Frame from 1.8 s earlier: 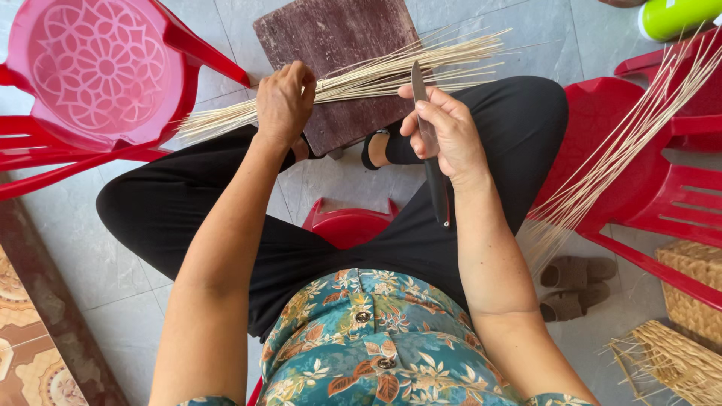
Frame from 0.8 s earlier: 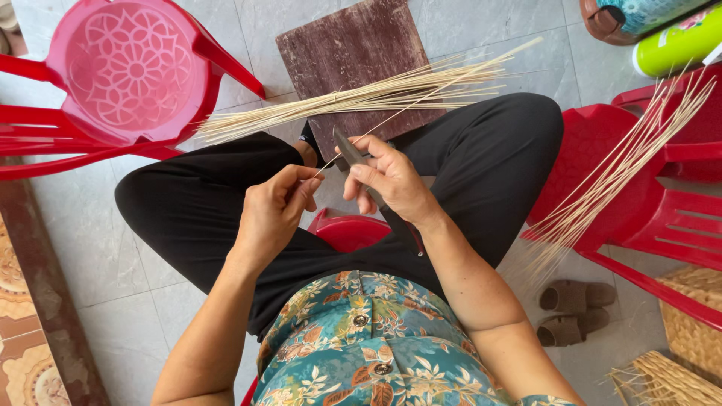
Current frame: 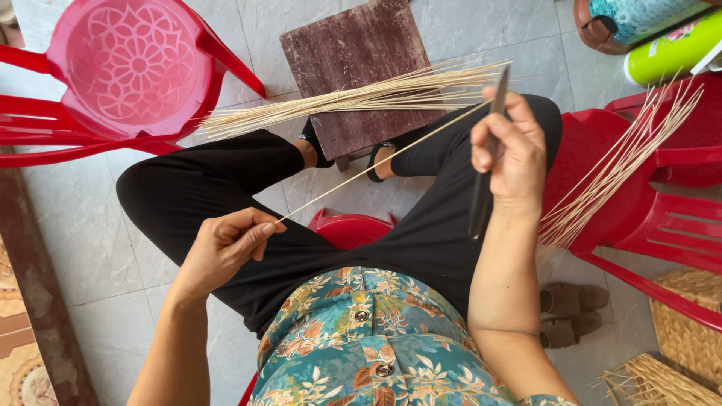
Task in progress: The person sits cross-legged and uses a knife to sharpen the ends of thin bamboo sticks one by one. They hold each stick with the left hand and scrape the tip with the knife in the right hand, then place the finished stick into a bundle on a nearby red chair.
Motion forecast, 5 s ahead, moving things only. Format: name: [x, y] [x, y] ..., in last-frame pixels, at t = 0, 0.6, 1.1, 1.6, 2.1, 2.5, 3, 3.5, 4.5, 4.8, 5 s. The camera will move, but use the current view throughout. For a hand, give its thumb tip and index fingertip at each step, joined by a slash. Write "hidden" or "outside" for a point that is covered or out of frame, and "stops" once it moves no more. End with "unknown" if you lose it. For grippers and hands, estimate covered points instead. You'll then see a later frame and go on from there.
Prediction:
black-handled knife: [489, 152] [393, 200] [417, 181] [488, 159] [399, 198] [381, 201] [454, 161] [480, 172] [512, 165] [381, 206] [412, 200]
thin bamboo stick: [333, 189] [331, 126] [347, 163] [324, 179] [321, 138] [364, 135] [339, 157] [287, 156] [265, 175] [343, 163] [343, 174]
left hand: [271, 224]/[281, 229] [286, 179]/[294, 173] [293, 203]/[297, 197] [267, 211]/[270, 206] [292, 173]/[299, 167] [323, 172]/[326, 170] [292, 186]/[295, 185] [266, 181]/[274, 177] [246, 195]/[252, 190] [316, 186]/[323, 181] [312, 197]/[321, 193]
right hand: [497, 116]/[492, 93] [378, 188]/[358, 153] [401, 151]/[389, 124] [491, 121]/[489, 92] [379, 184]/[364, 143] [357, 177]/[344, 146] [446, 126]/[446, 89] [478, 130]/[477, 93] [522, 119]/[523, 89] [371, 189]/[354, 154] [389, 170]/[373, 143]

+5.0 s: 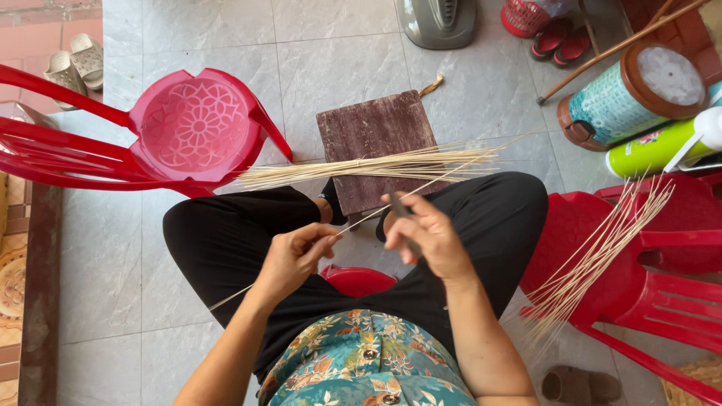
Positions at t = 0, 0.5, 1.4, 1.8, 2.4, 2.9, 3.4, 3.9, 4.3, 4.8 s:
black-handled knife: [417, 246] [395, 253] [443, 232] [410, 236] [458, 216] [414, 232] [430, 223] [456, 216] [398, 237] [453, 220]
thin bamboo stick: [361, 221] [397, 194] [469, 176] [447, 173] [447, 160] [446, 165] [391, 196] [388, 192] [385, 193] [355, 210]
left hand: [332, 239]/[340, 237] [340, 237]/[344, 235] [351, 227]/[358, 221] [353, 216]/[356, 216] [344, 216]/[349, 214] [357, 214]/[360, 214] [321, 231]/[321, 233] [222, 238]/[222, 225] [352, 227]/[358, 218] [305, 234]/[312, 230]
right hand: [400, 219]/[388, 198] [377, 233]/[369, 206] [430, 202]/[423, 180] [398, 213]/[391, 193] [449, 190]/[443, 164] [397, 209]/[390, 186] [419, 198]/[410, 181] [452, 189]/[449, 170] [383, 214]/[372, 198] [450, 192]/[444, 174]

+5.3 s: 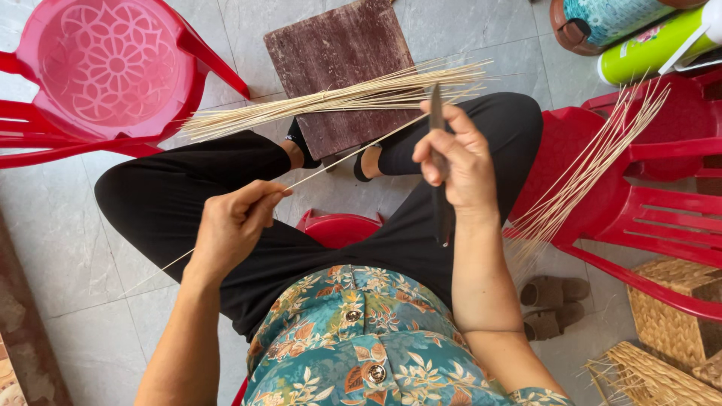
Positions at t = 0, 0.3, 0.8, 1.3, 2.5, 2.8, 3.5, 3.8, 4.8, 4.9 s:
black-handled knife: [438, 165] [491, 155] [444, 200] [616, 249] [419, 177] [382, 200] [382, 196] [381, 192] [383, 180] [392, 178]
tied bundle of bamboo sticks: [334, 99] [334, 99] [334, 99] [334, 99] [336, 84] [330, 76] [342, 72] [333, 69] stops
thin bamboo stick: [302, 182] [230, 193] [367, 189] [658, 210] hidden hidden hidden hidden hidden hidden
thin bamboo stick: hidden hidden hidden hidden hidden hidden [341, 93] [367, 104] [361, 158] [357, 159]
left hand: [278, 196]/[285, 192] [230, 197]/[238, 189] [325, 194]/[329, 184] [211, 87]/[216, 83] [318, 98]/[324, 93] [318, 91]/[317, 86] [329, 89]/[324, 91] [344, 103]/[339, 103] [313, 191]/[317, 186] [301, 197]/[305, 192]
right hand: [436, 131]/[428, 108] [497, 114]/[501, 87] [410, 186]/[416, 178] [656, 216]/[657, 216] [431, 139]/[412, 134] [372, 172]/[357, 171] [373, 168]/[359, 166] [375, 165]/[358, 161] [375, 167]/[365, 140] [381, 165]/[370, 141]

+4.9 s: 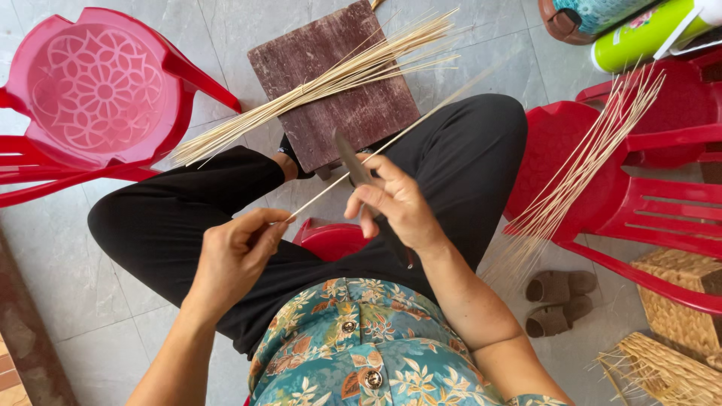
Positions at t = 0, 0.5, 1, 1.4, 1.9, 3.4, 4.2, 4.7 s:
black-handled knife: [373, 200] [457, 160] [355, 215] [388, 181] [490, 143] [477, 145] [379, 181] [421, 182]
thin bamboo stick: [336, 183] [289, 206] [314, 166] [334, 172] [301, 196] [270, 221] [331, 176] [309, 154]
left hand: [282, 227]/[287, 220] [229, 241]/[237, 231] [286, 197]/[292, 192] [282, 214]/[287, 209] [254, 227]/[260, 220] [243, 238]/[251, 232] [298, 207]/[302, 208] [284, 186]/[288, 185]
right hand: [360, 189]/[348, 163] [456, 141]/[451, 115] [344, 207]/[331, 165] [375, 167]/[364, 144] [493, 117]/[495, 90] [481, 123]/[478, 97] [367, 171]/[354, 149] [414, 158]/[411, 119]

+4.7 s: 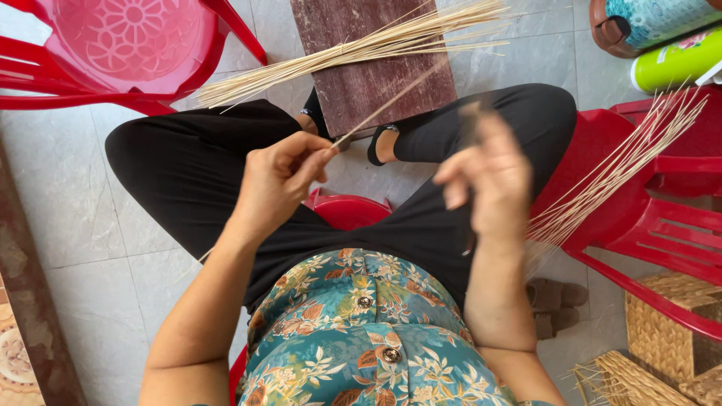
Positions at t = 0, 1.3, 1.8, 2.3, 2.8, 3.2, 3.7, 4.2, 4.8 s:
black-handled knife: [469, 178] [470, 169] [387, 186] [446, 164] [396, 176] [423, 160] [417, 160] [488, 135] [389, 181]
thin bamboo stick: [363, 124] [396, 121] [415, 126] [418, 114] [460, 117] [382, 141] [383, 138] [349, 156] [359, 140]
left hand: [331, 150]/[332, 151] [325, 167]/[328, 164] [356, 162]/[352, 155] [349, 162]/[350, 159] [358, 164]/[361, 159] [327, 174]/[337, 183] [316, 186]/[326, 183] [273, 194]/[280, 195] [317, 172]/[325, 166]
right hand: [470, 153]/[475, 112] [471, 140]/[477, 96] [378, 173]/[368, 148] [439, 148]/[436, 109] [384, 163]/[377, 134] [415, 143]/[404, 124] [408, 145]/[400, 123] [495, 113]/[491, 91] [382, 172]/[370, 135]

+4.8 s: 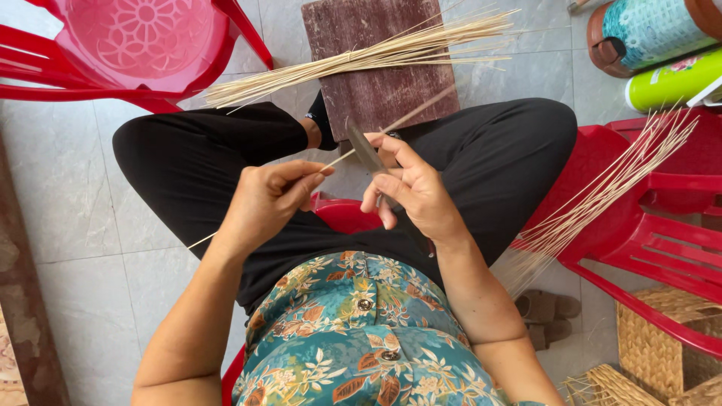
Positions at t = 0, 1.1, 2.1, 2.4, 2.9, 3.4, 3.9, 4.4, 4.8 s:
black-handled knife: [389, 187] [386, 186] [441, 161] [460, 162] [517, 169] [585, 201] [419, 197] [543, 175] [422, 188]
thin bamboo stick: [361, 147] [382, 142] [381, 147] [364, 157] [341, 172] [302, 158] [393, 163] [368, 149] [421, 151]
left hand: [319, 177]/[327, 171] [347, 169]/[353, 158] [307, 184]/[310, 174] [291, 186]/[297, 175] [274, 190]/[281, 178] [259, 184]/[264, 174] [369, 178]/[368, 175] [328, 173]/[328, 174] [361, 179]/[360, 178]
right hand: [382, 178]/[371, 142] [375, 175]/[364, 148] [439, 146]/[434, 117] [460, 145]/[452, 118] [523, 149]/[521, 122] [596, 184]/[619, 151] [419, 191]/[414, 156] [542, 155]/[552, 120] [416, 175]/[408, 150]

